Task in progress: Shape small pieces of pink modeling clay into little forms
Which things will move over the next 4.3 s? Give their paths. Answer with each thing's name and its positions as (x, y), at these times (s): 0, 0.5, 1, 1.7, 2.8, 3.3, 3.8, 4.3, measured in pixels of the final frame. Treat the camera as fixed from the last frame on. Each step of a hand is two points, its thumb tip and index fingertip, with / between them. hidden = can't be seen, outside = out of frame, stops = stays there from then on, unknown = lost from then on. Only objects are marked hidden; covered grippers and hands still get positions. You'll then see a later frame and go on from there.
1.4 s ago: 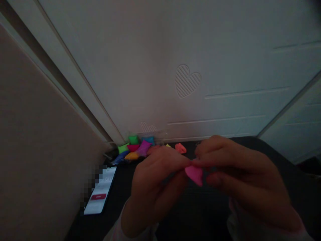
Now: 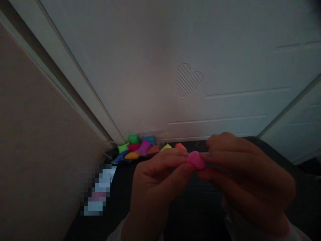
pink modeling clay piece: (196, 160) (196, 160) (195, 158) (194, 159) (191, 156) (189, 154) (187, 151) (191, 166)
left hand: (194, 164)/(197, 162) (195, 167)/(200, 164) (194, 165)/(197, 157) (192, 162)/(200, 160) (191, 157)/(192, 153) (189, 157)/(193, 152) (184, 155)/(190, 149) (191, 163)/(191, 168)
right hand: (198, 170)/(198, 160) (199, 176)/(199, 161) (196, 168)/(201, 157) (193, 166)/(192, 157) (195, 165)/(194, 161) (195, 163)/(190, 160) (191, 163)/(187, 156) (193, 160)/(194, 168)

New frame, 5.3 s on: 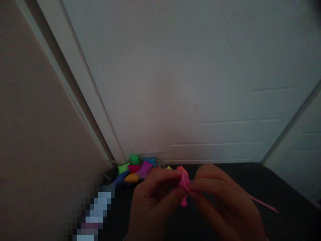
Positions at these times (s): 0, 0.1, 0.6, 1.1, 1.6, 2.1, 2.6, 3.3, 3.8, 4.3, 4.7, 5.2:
pink modeling clay piece: (185, 182) (183, 182) (186, 188) (188, 193) (189, 188) (189, 184) (189, 180) (190, 181) (190, 182) (188, 185) stops
left hand: (188, 186)/(181, 175) (186, 186)/(181, 175) (188, 191)/(185, 183) (189, 198)/(186, 186) (190, 195)/(188, 187) (188, 184)/(185, 180) (187, 182)/(186, 179) (188, 189)/(191, 179) (188, 186)/(187, 177) (190, 189)/(186, 182) (187, 188)/(184, 180) (184, 183)/(185, 178)
right hand: (190, 193)/(185, 191) (190, 195)/(183, 190) (195, 192)/(184, 193) (188, 200)/(186, 196) (193, 195)/(189, 199) (194, 194)/(193, 190) (192, 190)/(191, 188) (194, 192)/(193, 192) (192, 190)/(188, 187) (192, 194)/(185, 192) (192, 194)/(185, 191) (188, 192)/(184, 192)

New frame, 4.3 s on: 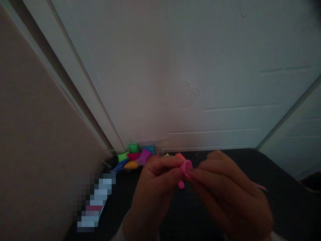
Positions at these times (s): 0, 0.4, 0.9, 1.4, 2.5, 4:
pink modeling clay piece: (187, 168) (186, 170) (186, 169) (188, 170) (183, 165) (184, 161)
left hand: (189, 171)/(185, 165) (186, 171)/(182, 164) (183, 166)/(183, 162) (184, 168)/(187, 165) (182, 169)/(183, 162) (182, 160)/(181, 157)
right hand: (191, 177)/(184, 175) (191, 177)/(184, 174) (187, 175)/(183, 175) (188, 176)/(188, 176) (187, 177)/(182, 172) (184, 170)/(178, 167)

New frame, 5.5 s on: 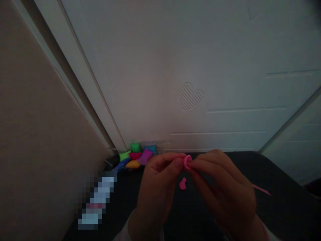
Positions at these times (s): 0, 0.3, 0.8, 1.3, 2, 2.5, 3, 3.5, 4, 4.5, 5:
pink modeling clay piece: (188, 162) (186, 162) (187, 162) (187, 163) (186, 161) (188, 162) (187, 162) (188, 164) (190, 165) (192, 167) (194, 170)
left hand: (186, 159)/(185, 157) (184, 158)/(184, 156) (188, 160)/(188, 158) (186, 156)/(189, 159) (187, 161)/(184, 157) (187, 160)/(184, 157) (186, 160)/(183, 156) (188, 165)/(183, 158) (187, 165)/(184, 159) (191, 166)/(186, 160) (195, 171)/(187, 163)
right hand: (188, 169)/(185, 165) (189, 169)/(184, 164) (188, 170)/(186, 166) (189, 170)/(186, 167) (189, 169)/(184, 164) (190, 168)/(185, 167) (191, 169)/(186, 169) (188, 172)/(188, 166) (190, 173)/(190, 167) (191, 175)/(191, 171) (194, 176)/(193, 176)

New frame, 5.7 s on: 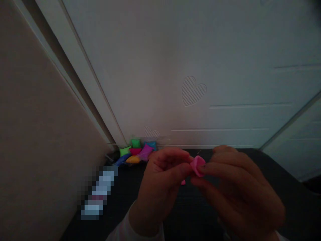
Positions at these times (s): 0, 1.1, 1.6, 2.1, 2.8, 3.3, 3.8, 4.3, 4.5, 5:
pink modeling clay piece: (198, 166) (198, 170) (198, 171) (199, 170) (200, 174) (200, 173) (202, 176) stops
left hand: (196, 166)/(188, 157) (198, 172)/(188, 159) (199, 176)/(191, 164) (201, 175)/(194, 166) (202, 172)/(196, 163) (203, 173)/(200, 169) (203, 177)/(199, 170) (206, 179)/(194, 168) (206, 179)/(196, 167) (204, 176)/(194, 167)
right hand: (197, 172)/(198, 172) (196, 178)/(197, 178) (199, 181)/(199, 181) (199, 179)/(199, 181) (203, 180)/(200, 184) (201, 179)/(199, 180) (199, 185)/(199, 181) (205, 185)/(201, 180) (197, 180)/(199, 179) (201, 188)/(202, 180)

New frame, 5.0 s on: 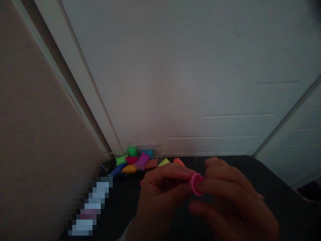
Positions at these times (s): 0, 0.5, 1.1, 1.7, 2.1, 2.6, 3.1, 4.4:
pink modeling clay piece: (197, 184) (196, 187) (195, 184) (193, 183) (195, 182) (196, 183) (197, 188) (199, 190)
left hand: (198, 186)/(188, 177) (195, 184)/(185, 174) (195, 187)/(182, 175) (194, 181)/(186, 177) (195, 185)/(185, 177) (195, 189)/(186, 176) (200, 194)/(187, 178) (200, 195)/(191, 184)
right hand: (195, 198)/(196, 190) (199, 199)/(196, 191) (196, 200)/(194, 191) (197, 195)/(194, 187) (197, 191)/(193, 191) (197, 190)/(194, 191) (193, 198)/(196, 194) (194, 198)/(196, 195)

